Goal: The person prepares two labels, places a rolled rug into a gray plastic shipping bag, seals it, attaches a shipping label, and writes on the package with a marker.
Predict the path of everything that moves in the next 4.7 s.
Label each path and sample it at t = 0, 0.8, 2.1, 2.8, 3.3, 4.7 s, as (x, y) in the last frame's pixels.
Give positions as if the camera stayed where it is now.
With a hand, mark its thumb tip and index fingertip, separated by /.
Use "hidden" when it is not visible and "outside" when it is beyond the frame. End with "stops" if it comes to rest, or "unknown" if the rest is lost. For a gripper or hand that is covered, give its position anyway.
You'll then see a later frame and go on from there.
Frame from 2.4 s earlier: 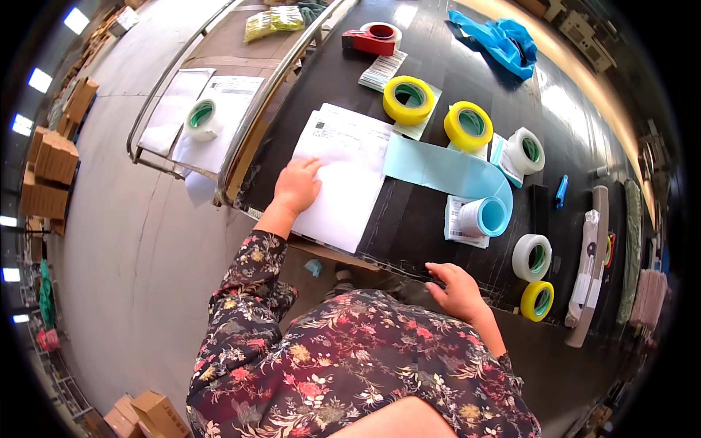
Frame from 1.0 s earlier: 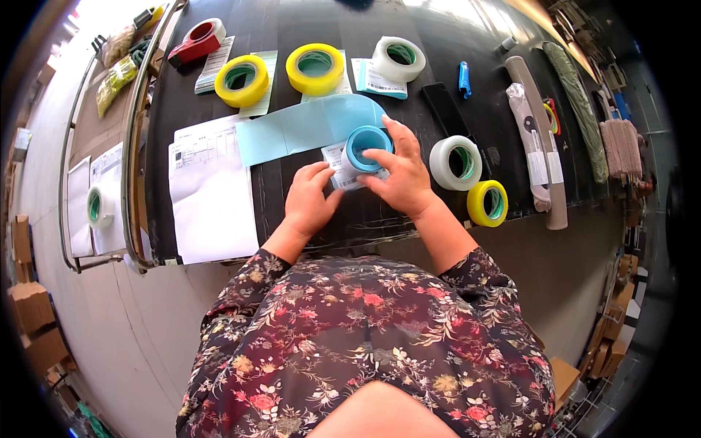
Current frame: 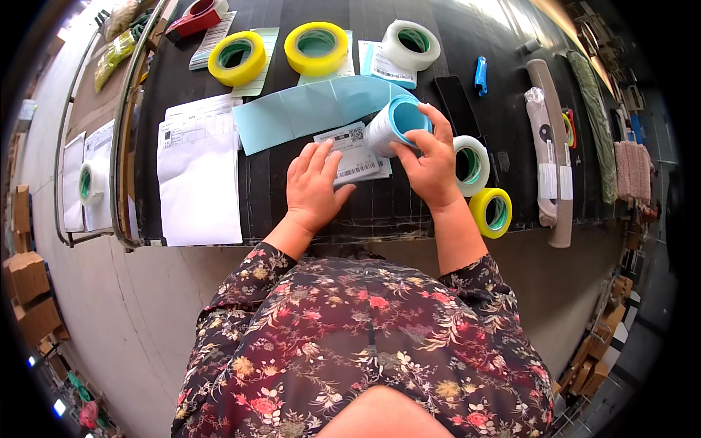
roll of labels with blue backing: (399, 125) (401, 122) (381, 135) stops
folded strip of QR-code labels: (345, 150) (316, 172) (257, 191) (320, 199) (331, 200) (332, 202)
left hand: (348, 186)/(338, 155) (281, 185)/(286, 170) (232, 217)/(233, 204) (347, 267)/(357, 259) (344, 266)/(355, 261) (286, 221)/(275, 195)
right hand: (395, 147)/(404, 140) (397, 144)/(408, 138) (305, 218)/(308, 172) (356, 213)/(334, 216) (375, 217)/(368, 216) (367, 215)/(367, 215)

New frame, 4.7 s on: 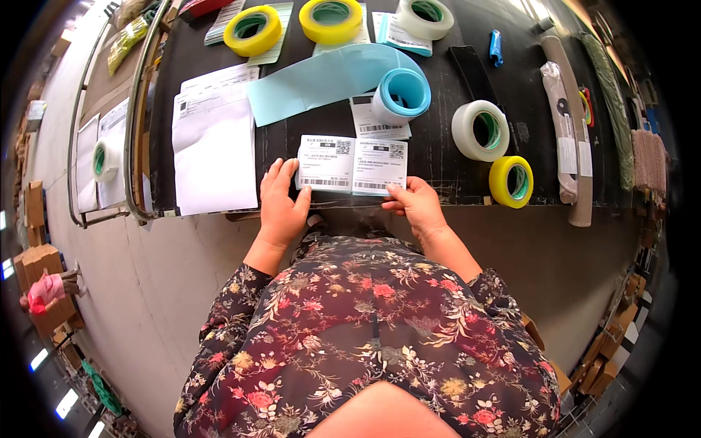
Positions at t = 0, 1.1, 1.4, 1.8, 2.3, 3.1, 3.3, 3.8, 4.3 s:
folded strip of QR-code labels: (353, 165) (354, 169) (353, 177) (360, 172) stops
left hand: (305, 189)/(294, 162) (310, 191)/(296, 158) (353, 228)/(363, 187) (360, 233)/(374, 210) (324, 205)/(329, 195) (288, 176)/(289, 165) (287, 175)/(288, 161) unknown
right hand: (389, 183)/(389, 184) (388, 193)/(405, 166) (394, 199)/(415, 160) (404, 181)/(399, 176) (406, 177)/(400, 175) stops

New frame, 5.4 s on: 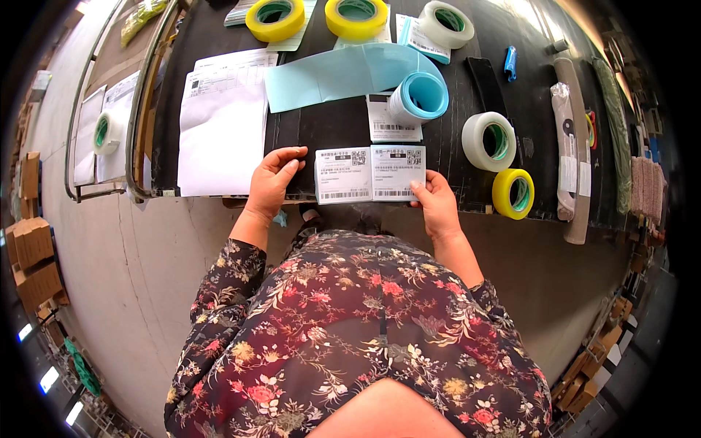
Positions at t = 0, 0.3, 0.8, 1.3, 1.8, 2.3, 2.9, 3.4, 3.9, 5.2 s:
roll of labels with blue backing: (418, 100) (418, 100) (418, 101) (419, 94) (420, 100) (434, 70) (426, 67) stops
folded strip of QR-code labels: (370, 174) (359, 162) (352, 156) (343, 155) (341, 154) (339, 152) (334, 156) (319, 153) stops
folded strip of black-header barcode labels: (393, 119) (393, 119) (393, 119) (393, 119) (393, 119) (393, 119) (393, 119) (397, 121) (431, 135) (427, 159)
left hand: (295, 161)/(301, 151) (359, 196)/(372, 181) (365, 193)/(382, 176) (358, 186)/(373, 170) unknown
right hand: (412, 180)/(414, 171) (399, 174)/(401, 163) (418, 133)/(424, 105) (423, 111)/(431, 103) (421, 125)/(424, 115) (433, 88)/(438, 81) (418, 134)/(432, 120) (403, 144)/(426, 130) (463, 149)/(455, 142) (456, 173)/(449, 166)

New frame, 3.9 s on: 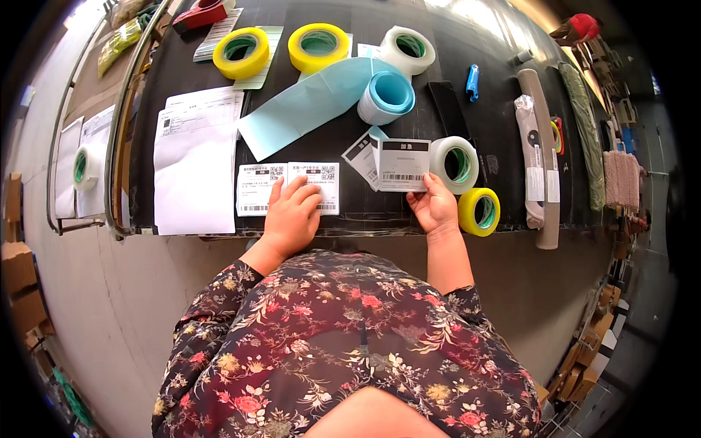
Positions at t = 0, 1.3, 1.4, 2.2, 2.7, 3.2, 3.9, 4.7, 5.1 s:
folded strip of black-header barcode labels: (394, 163) (391, 186) (390, 186) (365, 186) (386, 181) stops
left hand: (316, 211)/(318, 201) (315, 210)/(318, 200) (314, 210)/(317, 200) (342, 223)/(359, 201) (343, 226)/(353, 211) (338, 225)/(347, 212) stops
right hand: (427, 173)/(418, 167) (421, 196)/(414, 190) (422, 198)/(415, 192) (366, 228)/(379, 192) (411, 191)/(405, 185) (417, 198)/(405, 190) (413, 202)/(404, 190) (414, 202)/(406, 191) (410, 203)/(409, 187)

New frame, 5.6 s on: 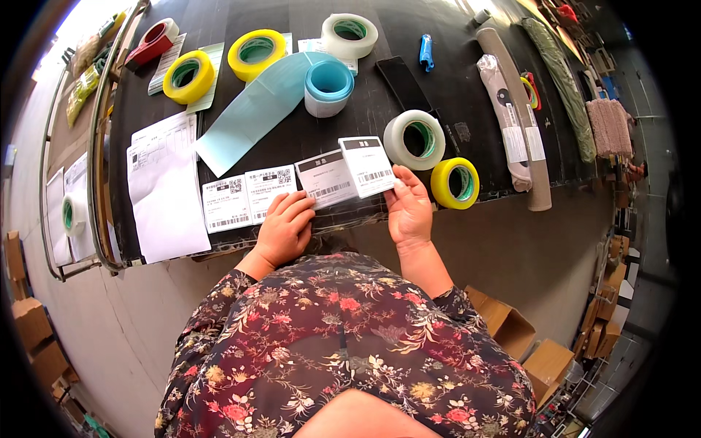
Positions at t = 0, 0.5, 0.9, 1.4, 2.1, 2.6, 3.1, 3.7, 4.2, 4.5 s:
right hand: (397, 182)/(397, 167) (396, 186)/(408, 170) (400, 187)/(409, 170) (391, 193)/(395, 170) (354, 200)/(379, 167) (363, 184)/(366, 171) (376, 177)/(371, 173) (375, 179)/(369, 177) (369, 185)/(371, 176) (367, 189)/(372, 173)

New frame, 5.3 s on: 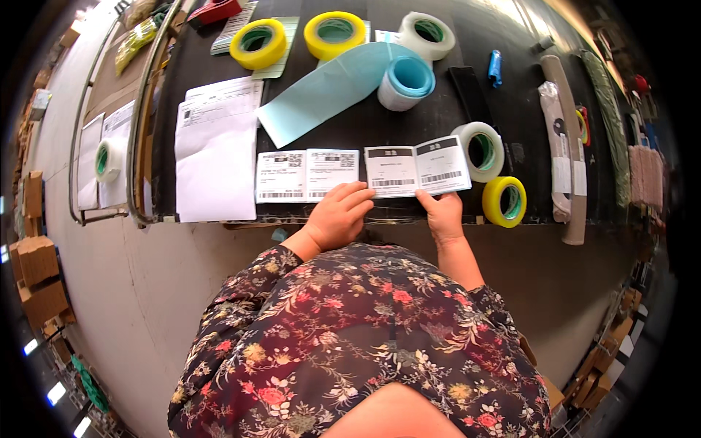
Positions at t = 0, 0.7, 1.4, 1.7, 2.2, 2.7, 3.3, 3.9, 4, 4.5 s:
folded strip of black-header barcode labels: (416, 169) (415, 170) (408, 170) (407, 171) (401, 168) (401, 165) (410, 165) (430, 167) (433, 166) (403, 167)
left hand: (359, 214)/(369, 205) (359, 215)/(368, 204) (358, 216)/(367, 205) (358, 215)/(368, 205) (361, 213)/(370, 204) (363, 213)/(371, 204) (363, 213)/(372, 204) (332, 208)/(337, 198) (332, 208)/(337, 198) (341, 208)/(346, 185)
right hand: (416, 190)/(423, 175) (417, 194)/(420, 178) (439, 197)/(433, 179) (436, 196)/(431, 181) (415, 205)/(434, 172) (409, 195)/(430, 167) (416, 181)/(421, 171) (434, 179)/(431, 179) (434, 179)/(432, 178) (402, 186)/(401, 184)

